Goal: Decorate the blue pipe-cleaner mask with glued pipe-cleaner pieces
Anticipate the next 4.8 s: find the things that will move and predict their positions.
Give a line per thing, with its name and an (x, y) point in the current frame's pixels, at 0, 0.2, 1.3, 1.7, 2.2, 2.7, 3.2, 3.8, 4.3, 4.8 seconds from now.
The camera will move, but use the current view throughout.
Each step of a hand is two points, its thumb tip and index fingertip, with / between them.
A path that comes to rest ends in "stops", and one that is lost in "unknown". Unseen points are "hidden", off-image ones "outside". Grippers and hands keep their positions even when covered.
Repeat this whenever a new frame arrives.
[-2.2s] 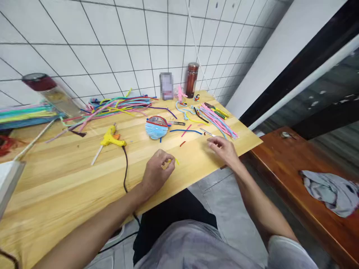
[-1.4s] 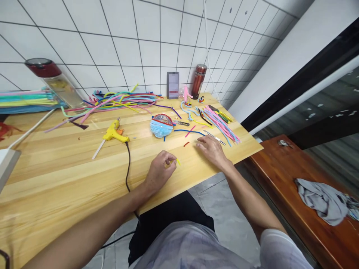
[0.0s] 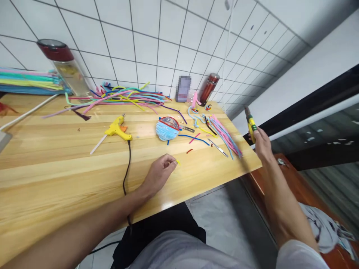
yellow and green pliers: (239, 137) (253, 149) (196, 161) (197, 164) (198, 166) (198, 166) (191, 158) (191, 160) (235, 134) (235, 135)
left hand: (176, 163)/(174, 166) (179, 160)/(174, 164) (178, 163)/(183, 160) (180, 169)/(188, 167) (177, 173)/(189, 174) (181, 173)/(185, 182) (178, 163)/(182, 165) (175, 161)/(175, 162) (176, 158)/(173, 162) (176, 161)/(176, 163)

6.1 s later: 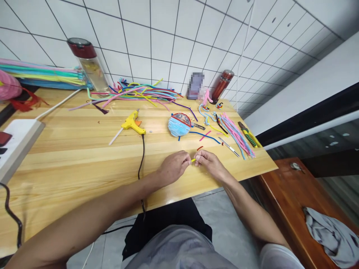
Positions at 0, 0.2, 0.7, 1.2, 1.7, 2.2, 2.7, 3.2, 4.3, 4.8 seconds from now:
blue pipe-cleaner mask with pink ears: (179, 125) (179, 125) (179, 125) (179, 125) (179, 124) (179, 123) (177, 128) (188, 129) hidden (155, 119)
yellow hot glue gun: (132, 123) (132, 123) (132, 123) (132, 123) (132, 123) (132, 123) (132, 123) (132, 123) (145, 122) (190, 125)
short yellow pipe-cleaner piece: (193, 161) (192, 159) (192, 161) (191, 153) (184, 163) stops
left hand: (189, 162)/(189, 166) (188, 160)/(188, 164) (188, 162)/(189, 166) (183, 164)/(187, 165) (179, 143)/(177, 138) (175, 132)/(176, 131) (175, 129)/(175, 126) (186, 142)/(183, 127) unknown
right hand: (196, 155)/(196, 161) (196, 156)/(195, 160) (195, 160)/(196, 164) (212, 145)/(213, 145) (182, 129)/(187, 114) (182, 135)/(187, 115) (183, 148)/(193, 128) (191, 144)/(195, 126) (151, 128)/(149, 123) (186, 134)/(184, 135)

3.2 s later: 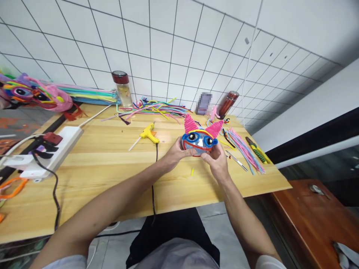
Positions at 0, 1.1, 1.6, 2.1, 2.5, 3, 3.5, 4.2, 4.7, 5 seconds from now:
blue pipe-cleaner mask with pink ears: (198, 140) hidden (169, 130) (170, 137) stops
yellow hot glue gun: (148, 133) (159, 133) (200, 137) (198, 142) stops
right hand: (201, 152)/(204, 138) (164, 138)/(163, 134) (196, 145)/(193, 146) (195, 150)/(190, 149) (195, 150)/(191, 150) stops

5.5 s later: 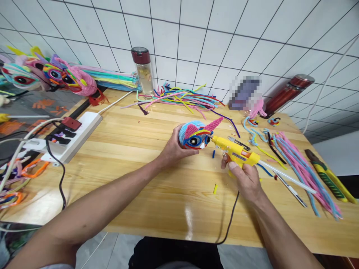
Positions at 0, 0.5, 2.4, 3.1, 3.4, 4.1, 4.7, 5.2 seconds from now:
blue pipe-cleaner mask with pink ears: (194, 135) (172, 112) (213, 155) (201, 173) (200, 177) (207, 177) stops
yellow hot glue gun: (236, 152) (231, 137) hidden (187, 141) stops
short yellow pipe-cleaner piece: hidden hidden hidden (272, 201) (249, 191) hidden hidden (246, 187)
short red pipe-cleaner piece: hidden hidden (239, 174) (239, 174) (239, 174) (249, 184) (243, 184) (253, 184)
left hand: (199, 152)/(187, 126) (181, 118)/(173, 113) (227, 180)/(206, 148) (208, 194)/(193, 166) (206, 199)/(193, 171) (212, 201)/(199, 165) (211, 203)/(199, 163) (211, 200)/(197, 166)
right hand: (229, 161)/(223, 162) (225, 151)/(224, 142) unknown

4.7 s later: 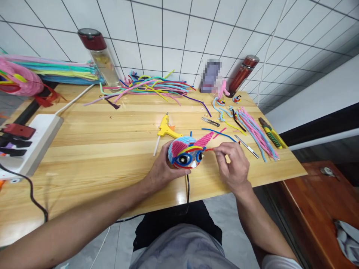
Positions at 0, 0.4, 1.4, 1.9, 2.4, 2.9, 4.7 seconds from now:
blue pipe-cleaner mask with pink ears: (186, 152) (187, 152) (181, 150) (181, 154) (180, 154) (182, 154) (144, 121)
short yellow pipe-cleaner piece: hidden hidden (200, 165) (194, 151) (192, 150) (199, 153) (202, 161)
short red pipe-cleaner piece: (210, 149) (222, 150) stops
left hand: (191, 171)/(178, 144) (190, 169)/(176, 146) (189, 166)/(174, 141) (190, 170)/(176, 142) (191, 170)/(176, 142) (190, 170)/(177, 143) (142, 125)/(124, 119)
right hand: (217, 152)/(211, 149) (226, 152)/(222, 152) (203, 163)/(201, 166) (200, 152)/(193, 151) (200, 153)/(191, 151) (208, 163)/(198, 151) (210, 160)/(210, 168)

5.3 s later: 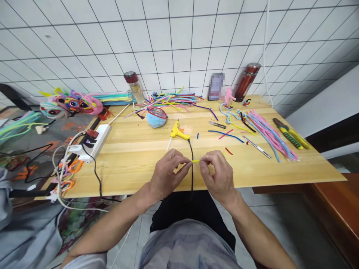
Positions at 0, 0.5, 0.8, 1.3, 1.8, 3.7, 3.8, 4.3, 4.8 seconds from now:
blue pipe-cleaner mask with pink ears: (156, 117) (156, 117) (156, 117) (156, 117) (156, 117) hidden (152, 115) (152, 116) (170, 117)
short yellow pipe-cleaner piece: (195, 161) (194, 164) (194, 163) (193, 164) (193, 161) (185, 145) (187, 144) (189, 142) (197, 132)
right hand: (203, 161)/(201, 164) (200, 163)/(197, 164) (203, 163)/(198, 162) (198, 163)/(196, 166) (195, 161)/(196, 164) (189, 147)/(183, 146) (191, 145)/(184, 144) (193, 142)/(188, 143) (201, 132)/(198, 133)

